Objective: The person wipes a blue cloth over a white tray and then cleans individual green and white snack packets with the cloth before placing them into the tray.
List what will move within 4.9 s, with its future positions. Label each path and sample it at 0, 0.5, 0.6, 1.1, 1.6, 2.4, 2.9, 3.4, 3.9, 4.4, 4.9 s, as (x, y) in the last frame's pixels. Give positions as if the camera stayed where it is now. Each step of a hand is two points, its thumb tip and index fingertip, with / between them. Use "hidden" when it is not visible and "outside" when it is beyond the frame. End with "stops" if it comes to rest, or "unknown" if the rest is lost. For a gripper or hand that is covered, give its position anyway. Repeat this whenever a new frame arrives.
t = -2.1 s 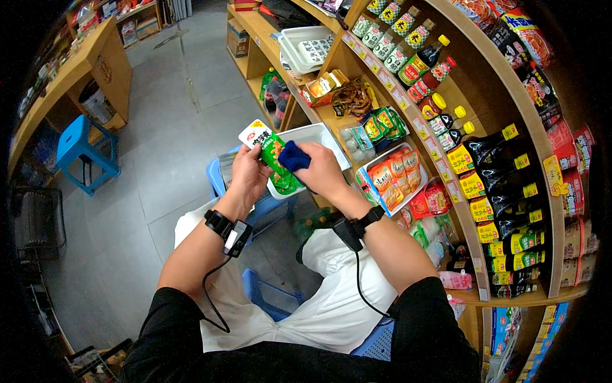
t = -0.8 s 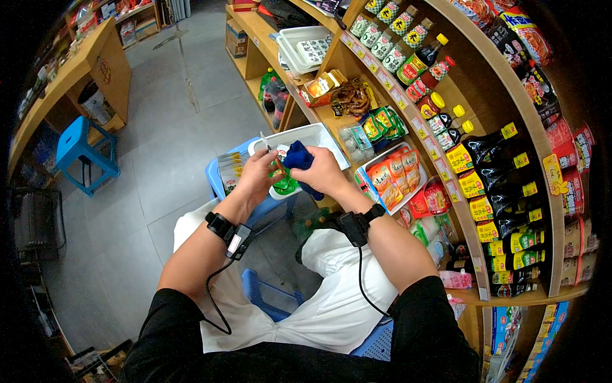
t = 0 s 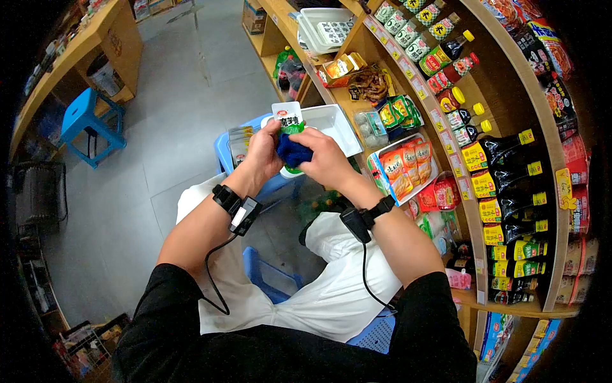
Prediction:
dark blue cloth: (293, 151) (312, 135) (309, 137) (319, 133) (307, 135) (311, 134) (305, 137) (300, 134) (309, 138) (322, 155) (324, 146)
green and white snack packet: (289, 129) (296, 137) (296, 139) (302, 157) (303, 166) (290, 140) (288, 142) (277, 132) (282, 136) (296, 145) (294, 146)
left hand: (276, 117)/(293, 114) (287, 124)/(296, 113) (289, 127)/(298, 115) (300, 144)/(310, 132) (306, 158)/(314, 145) (288, 129)/(293, 114) (276, 112)/(296, 113) (270, 109)/(284, 108) (270, 117)/(269, 110) (239, 114)/(244, 113) (245, 145)/(242, 146)
right hand: (303, 156)/(294, 133) (317, 141)/(314, 123) (313, 145)/(309, 127) (322, 137)/(323, 123) (309, 140)/(308, 122) (304, 132)/(311, 129) (292, 140)/(305, 132) (286, 138)/(297, 131) (296, 128)/(305, 125) (314, 138)/(321, 138) (312, 131)/(313, 135)

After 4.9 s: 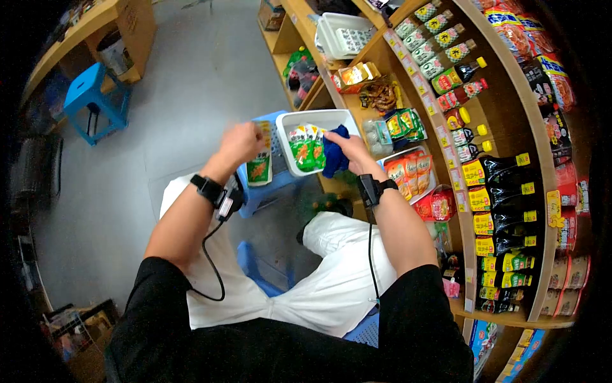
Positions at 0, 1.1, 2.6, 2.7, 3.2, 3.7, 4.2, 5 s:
dark blue cloth: (335, 151) (335, 149) (330, 129) (322, 133) (340, 129) (320, 138) (317, 146) (311, 151)
green and white snack packet: (259, 164) (262, 168) (323, 157) (320, 162) (324, 156) (321, 169) (316, 149) (309, 139)
left hand: (259, 142)/(256, 142) (261, 154)/(259, 149) (320, 138)/(321, 134) (318, 139)/(322, 131) (322, 148)/(329, 133) (319, 148)/(324, 139) (306, 132)/(317, 124) (302, 124)/(311, 123)
right hand: (326, 135)/(325, 140) (338, 141)/(330, 135) (327, 136)/(332, 120) (324, 139)/(327, 120) (336, 136)/(341, 122) (322, 144)/(321, 123) (321, 151)/(315, 132) (319, 158)/(312, 138)

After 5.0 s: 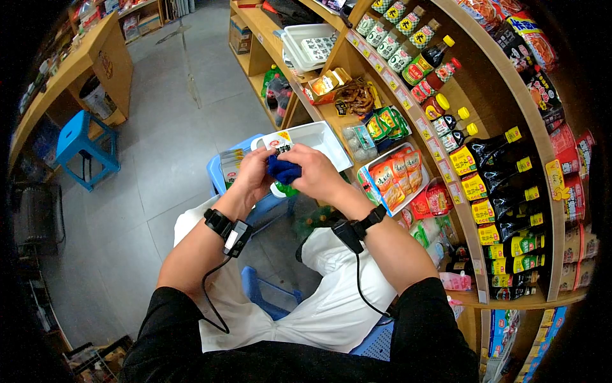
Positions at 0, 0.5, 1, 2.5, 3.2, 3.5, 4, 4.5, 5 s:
dark blue cloth: (283, 169) (286, 164) (285, 170) (312, 159) (292, 160) (307, 143) (292, 153) (304, 145) (288, 167)
green and white snack packet: (281, 157) (279, 153) (271, 147) (283, 139) (269, 149) (289, 161) (295, 180) (297, 172) (278, 153)
left hand: (273, 143)/(282, 140) (268, 142)/(279, 141) (262, 140)/(269, 134) (263, 140)/(259, 135) (266, 146)/(270, 133) (283, 162)/(284, 137) (292, 168)/(292, 144) (293, 170)/(294, 145) (272, 156)/(277, 137)
right hand: (293, 175)/(282, 156) (295, 169)/(286, 150) (295, 174)/(284, 157) (301, 151)/(307, 147) (289, 170)/(291, 153) (301, 149)/(307, 138) (295, 161)/(294, 140) (305, 154)/(306, 137) (294, 173)/(286, 156)

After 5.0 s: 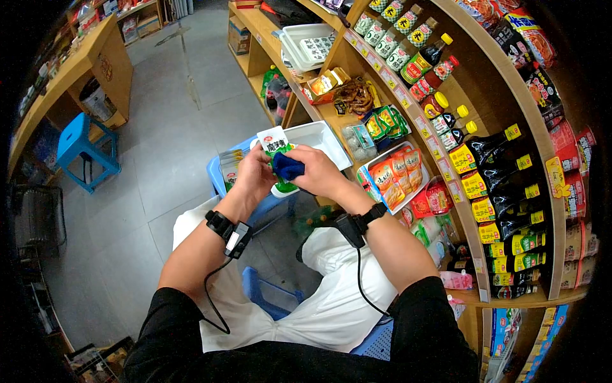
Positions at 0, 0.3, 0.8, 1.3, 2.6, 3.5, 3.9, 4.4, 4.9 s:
dark blue cloth: (287, 167) (295, 153) (279, 173) (304, 148) (305, 161) (313, 164) (313, 163) (317, 162) (321, 161)
green and white snack packet: (277, 153) (281, 160) (266, 145) (261, 147) (285, 152) (296, 167) stops
left hand: (271, 156)/(276, 137) (272, 147)/(280, 141) (259, 142)/(265, 133) (250, 139)/(254, 132) (250, 146)/(253, 143) (241, 176)/(242, 167) (242, 177)/(242, 165) (240, 180)/(241, 162) (236, 176)/(238, 161)
right hand: (293, 173)/(285, 156) (298, 162)/(296, 143) (288, 178)/(277, 159) (303, 154)/(307, 141) (294, 153)/(301, 151) (303, 159)/(312, 156) (305, 159)/(313, 155) (310, 157)/(317, 154) (314, 155)/(319, 152)

